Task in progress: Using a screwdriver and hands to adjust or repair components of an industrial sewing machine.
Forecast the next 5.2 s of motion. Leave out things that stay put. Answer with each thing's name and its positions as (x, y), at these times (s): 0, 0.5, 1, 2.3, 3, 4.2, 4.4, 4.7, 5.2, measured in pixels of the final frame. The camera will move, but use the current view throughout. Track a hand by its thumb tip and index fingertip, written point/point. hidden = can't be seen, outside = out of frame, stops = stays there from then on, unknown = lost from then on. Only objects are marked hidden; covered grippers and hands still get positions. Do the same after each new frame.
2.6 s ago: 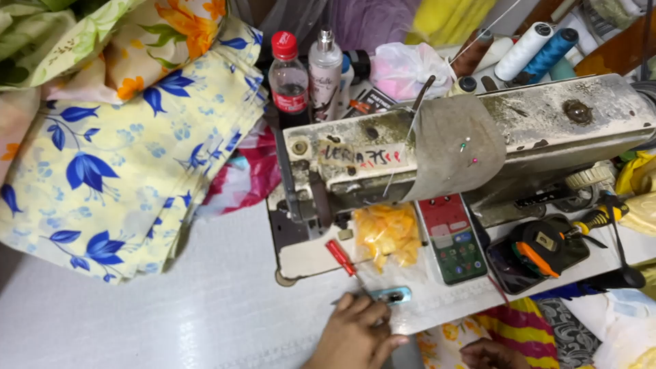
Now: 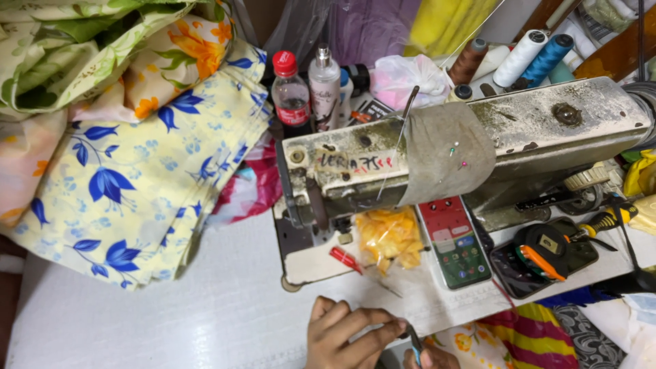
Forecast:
light blue thread snips: hidden (416, 353) (399, 302) stops
small metal bobbin: (403, 331) (371, 327) (366, 332) (330, 320) (345, 318) (358, 324) (368, 334) hidden hidden
left hand: (386, 332)/(404, 321) (370, 330)/(373, 318) (366, 334)/(370, 324) (335, 325)/(333, 315) (348, 325)/(341, 318) (355, 320)/(354, 315) (366, 330)/(365, 324) (398, 343)/(394, 332) (419, 347)/(427, 333)

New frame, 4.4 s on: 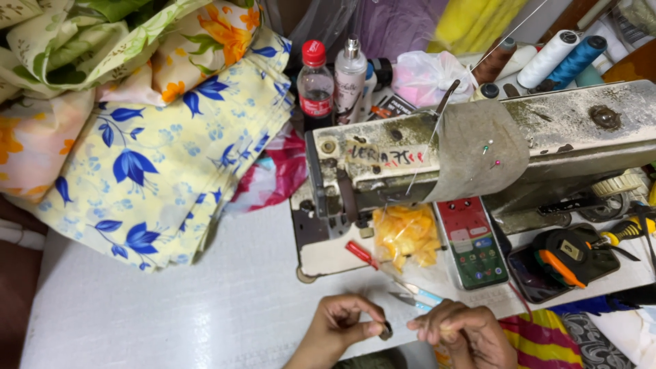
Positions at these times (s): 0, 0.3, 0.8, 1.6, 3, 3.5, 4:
small metal bobbin: (385, 330) hidden hidden (414, 325) (398, 300) (409, 360) (408, 329)
left hand: (384, 326)/(383, 320) (417, 341)/(413, 329) (440, 346)/(447, 333) (415, 330)/(416, 307) (399, 312)/(398, 292) (401, 364)/(412, 343) (408, 338)/(409, 318)
right hand: (449, 330)/(444, 327) (440, 325)/(442, 321) (453, 336)/(451, 328) (453, 317)/(451, 314) unknown

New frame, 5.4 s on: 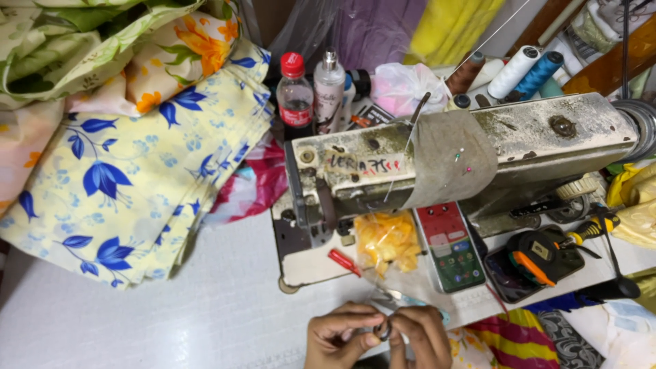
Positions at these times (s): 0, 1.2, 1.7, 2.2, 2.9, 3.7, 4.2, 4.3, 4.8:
small metal bobbin: (382, 329) (311, 355) (321, 305) (481, 301) (494, 295) (486, 301) (479, 294) (483, 297) (473, 291)
red-handled screwdriver: (354, 269) (352, 269) (418, 294) (519, 332) (549, 327) (523, 339) (506, 340) (515, 344) (491, 339)
left hand: (380, 337)/(381, 317) (282, 359)/(307, 348) (311, 313)/(313, 292) (472, 307)/(473, 289) (490, 299)/(491, 286) (483, 305)/(482, 299) (476, 296)/(474, 293) (481, 298)/(476, 298) (466, 293)/(464, 284)
right hand: (391, 320)/(389, 320) (362, 279)/(367, 274) unknown

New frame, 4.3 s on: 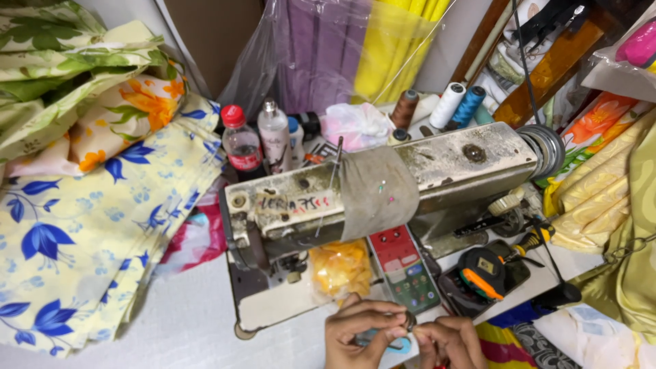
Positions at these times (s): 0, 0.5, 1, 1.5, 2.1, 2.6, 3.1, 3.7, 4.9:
small metal bobbin: (410, 321) (410, 316) (430, 307) (500, 291) (544, 213) (555, 179) stops
red-handled screwdriver: (441, 365) (422, 363) (500, 354) (557, 332) (589, 232) (597, 198) (601, 197) stops
left hand: (408, 322)/(405, 323) (404, 319)/(402, 310) (425, 311)/(421, 300) (496, 295)/(491, 283) (517, 270)/(504, 214) (511, 260)/(515, 214) (484, 264)/(483, 268) (487, 280)/(489, 281) (508, 287)/(506, 287)
right hand: (423, 328)/(417, 328) (397, 331)/(391, 333) (483, 355)/(484, 349) (519, 313)/(521, 303) (556, 216)/(557, 214) (564, 183)/(567, 181) (565, 180)/(568, 181) (566, 179)/(570, 181) (569, 178)/(573, 181)

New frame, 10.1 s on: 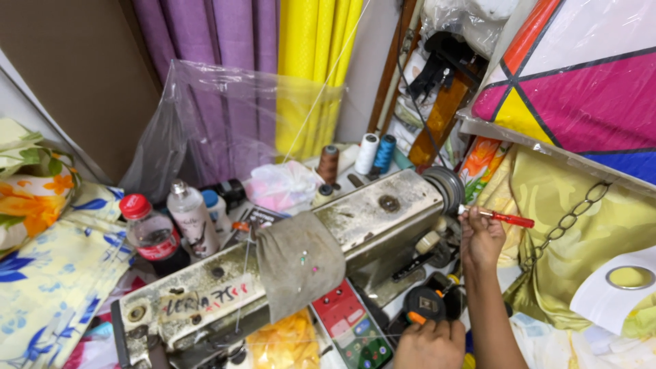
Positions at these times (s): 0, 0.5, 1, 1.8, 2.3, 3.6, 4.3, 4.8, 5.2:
left hand: (448, 326)/(449, 338) (451, 330)/(450, 337) (452, 331)/(451, 340) (458, 339)/(455, 345) (457, 337)/(455, 344) (459, 341)/(457, 350) (458, 341)/(456, 349) (460, 348)/(454, 353) (427, 358)/(404, 331)

